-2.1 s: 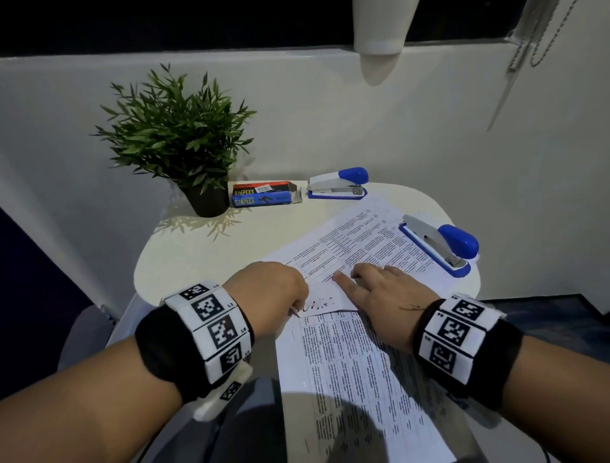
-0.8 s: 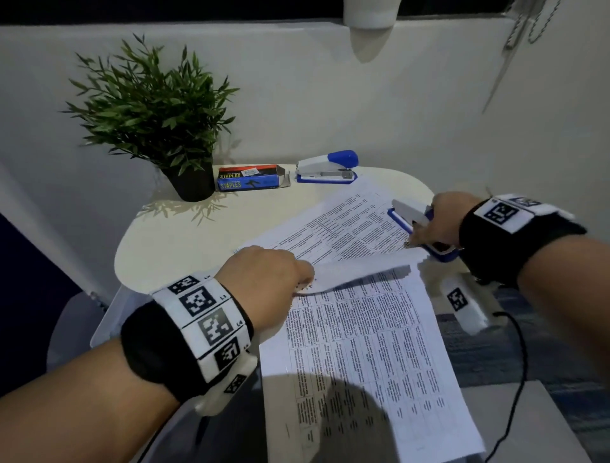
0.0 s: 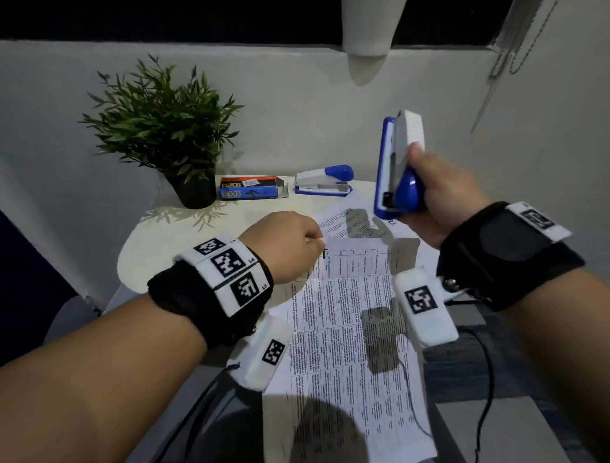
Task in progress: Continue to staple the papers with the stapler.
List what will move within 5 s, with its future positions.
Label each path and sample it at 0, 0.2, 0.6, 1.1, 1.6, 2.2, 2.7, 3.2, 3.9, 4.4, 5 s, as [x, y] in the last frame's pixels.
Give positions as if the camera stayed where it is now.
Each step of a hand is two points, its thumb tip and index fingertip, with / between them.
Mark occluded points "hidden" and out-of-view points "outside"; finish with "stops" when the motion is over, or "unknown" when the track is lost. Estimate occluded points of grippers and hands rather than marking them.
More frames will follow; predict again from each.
blue and white stapler: [400, 164] [379, 190] [346, 206] [351, 207] [424, 188] [404, 252] [404, 252] [404, 252] [404, 252] [406, 254] [401, 182]
printed sheets with dense text columns: [345, 344] [335, 342] [335, 345] [339, 343] [342, 338] [332, 341] [317, 345] [317, 379] [322, 382] [327, 361] [324, 356]
left hand: [323, 233]/[321, 239] [322, 234]/[321, 241] [328, 232]/[326, 238] [334, 234]/[330, 242] [311, 229]/[312, 232] [295, 230]/[296, 238] [306, 238]/[313, 240] [299, 294]/[314, 300] [301, 286]/[325, 287] [295, 252]/[303, 260] [311, 250]/[308, 256]
right hand: [409, 144]/[396, 151] [380, 178]/[373, 177] [363, 160]/[345, 209] [371, 158]/[342, 205] [419, 161]/[418, 181] [352, 202]/[353, 188] [319, 240]/[322, 239] [358, 325]/[341, 308] [368, 332]/[345, 309] [394, 218]/[393, 203] [390, 173]/[392, 174]

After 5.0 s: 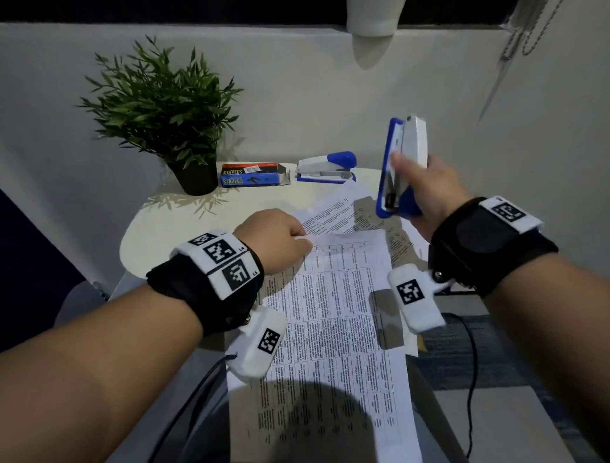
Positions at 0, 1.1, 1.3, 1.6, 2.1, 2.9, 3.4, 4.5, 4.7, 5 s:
blue and white stapler: [402, 167] [314, 185] [344, 184] [348, 182] [350, 179] [390, 238] stops
printed sheets with dense text columns: [322, 342] [312, 338] [313, 338] [315, 338] [310, 343] [310, 350] [308, 343] [307, 364] [306, 363] [278, 360]
left hand: [310, 237]/[307, 243] [312, 219]/[309, 228] [310, 216]/[312, 225] [317, 218]/[318, 220] [362, 234]/[329, 227] [324, 248]/[320, 249] [314, 235]/[313, 234] [294, 278]/[310, 281] [290, 275]/[311, 267] [243, 271]/[248, 267]
right hand: [392, 158]/[395, 160] [333, 159]/[330, 180] [365, 144]/[340, 185] [370, 137]/[337, 171] [374, 136]/[334, 178] [381, 206]/[394, 229] [333, 238]/[329, 225] [342, 303]/[333, 290] [340, 305]/[328, 294] [303, 249]/[299, 245]

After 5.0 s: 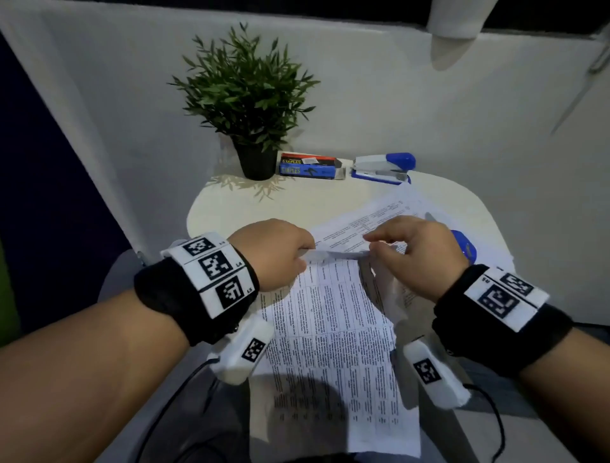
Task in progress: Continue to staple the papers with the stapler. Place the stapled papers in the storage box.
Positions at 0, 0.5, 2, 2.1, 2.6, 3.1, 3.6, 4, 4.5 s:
printed sheets with dense text columns: [334, 346] [140, 265] [155, 273] [156, 270] [160, 262] [174, 253] [187, 273] [179, 266] hidden
left hand: [307, 256]/[310, 253] [53, 173]/[64, 165] [112, 257]/[123, 249] [119, 250]/[128, 246] [115, 241]/[130, 238] [151, 246]/[156, 238] [169, 282]/[169, 263] [169, 264]/[173, 246] [275, 220]/[282, 208]
right hand: [370, 242]/[362, 238] [220, 219]/[227, 206] [178, 266]/[199, 249] [177, 266]/[198, 248] [174, 266]/[194, 245] [171, 271]/[194, 248] [169, 268]/[196, 249] [172, 276]/[196, 252] [248, 262]/[268, 260]

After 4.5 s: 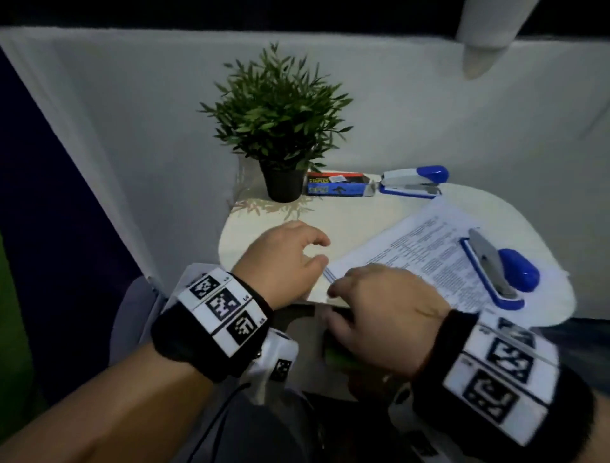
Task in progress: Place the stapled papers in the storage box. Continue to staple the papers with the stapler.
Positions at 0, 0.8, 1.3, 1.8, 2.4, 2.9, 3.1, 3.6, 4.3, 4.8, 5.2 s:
blue and white stapler: [498, 268] [488, 256] [491, 254] [525, 282] [554, 260] [569, 264] [528, 279] [515, 284] [589, 248] [554, 178] [543, 192]
printed sheets with a table: [434, 258] [406, 292] [398, 289] [400, 284] [402, 272] [397, 308] [399, 324] [403, 335] [407, 308] [429, 325] [437, 320]
left hand: [320, 251]/[325, 237] [396, 312]/[364, 271] [375, 251]/[370, 240] [373, 232]/[365, 233] [395, 181]/[389, 182] [385, 210]/[386, 216] [380, 259]/[378, 263] [405, 306]/[382, 260] [380, 243]/[384, 233] [413, 239]/[436, 241] [411, 235]/[432, 236]
right hand: [308, 306]/[320, 298] [486, 278]/[482, 231] [491, 280]/[485, 230] [510, 300]/[536, 284] [537, 247]/[546, 262] [559, 232]/[538, 248] [522, 247]/[503, 263] [496, 252]/[510, 275] [584, 225]/[522, 225] [527, 144]/[513, 143] [526, 138]/[520, 177]

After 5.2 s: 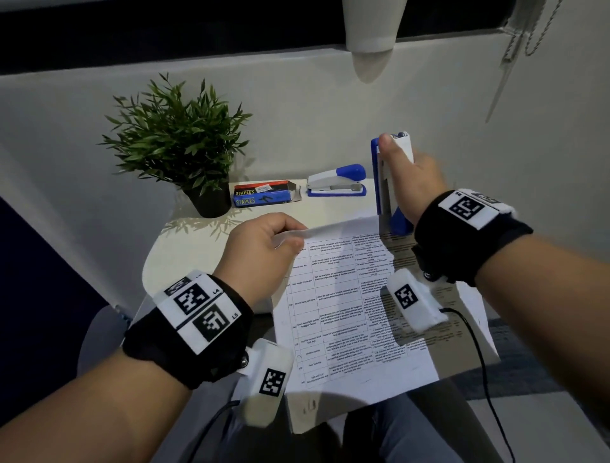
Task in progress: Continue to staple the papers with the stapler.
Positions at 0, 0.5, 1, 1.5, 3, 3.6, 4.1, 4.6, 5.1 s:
blue and white stapler: [390, 183] [397, 180] [412, 186] [429, 187] [420, 236] [380, 283] [378, 290] [384, 152] [342, 188]
printed sheets with a table: [367, 310] [363, 307] [367, 312] [350, 319] [370, 336] [344, 334] [343, 336] [344, 310] [346, 325]
left hand: [299, 236]/[309, 235] [296, 237]/[305, 236] [297, 239]/[306, 239] [273, 248]/[280, 248] [289, 333]/[294, 342] [280, 304]/[276, 315] [288, 293]/[297, 296] [275, 241]/[279, 232] [284, 237]/[290, 228]
right hand: [385, 135]/[385, 171] [407, 120]/[388, 165] [439, 129]/[399, 169] [451, 129]/[423, 168] [400, 214]/[411, 222] [393, 292]/[367, 262] [391, 297]/[358, 248] [357, 128]/[367, 128] [327, 150]/[327, 159]

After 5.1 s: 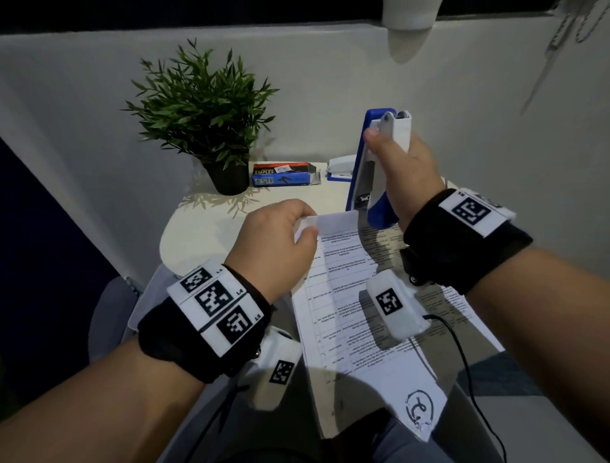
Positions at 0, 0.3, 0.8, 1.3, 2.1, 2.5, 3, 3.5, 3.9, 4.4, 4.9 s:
blue and white stapler: [377, 168] [375, 173] [360, 180] [349, 195] [383, 192] [428, 171] [415, 227] [396, 217] [396, 217] [396, 217] hidden
printed sheets with a table: [367, 310] [366, 308] [363, 312] [361, 319] [368, 311] [355, 313] [340, 307] [344, 312] [343, 319] [342, 318] [338, 315]
left hand: [309, 218]/[315, 208] [313, 215]/[318, 208] [375, 234]/[346, 216] [359, 241]/[340, 235] [346, 238]/[343, 221] [321, 249]/[316, 233] [299, 243]/[296, 236] [295, 244]/[306, 242] [296, 251]/[311, 247] [292, 247]/[309, 245] [309, 210]/[309, 208]
right hand: [363, 127]/[361, 138] [371, 116]/[360, 151] [352, 121]/[346, 164] [337, 146]/[342, 185] [391, 137]/[359, 159] [440, 108]/[416, 149] [385, 180]/[396, 201] [399, 192]/[406, 183] [322, 237]/[315, 235] [318, 230]/[311, 232] [318, 214]/[316, 215]

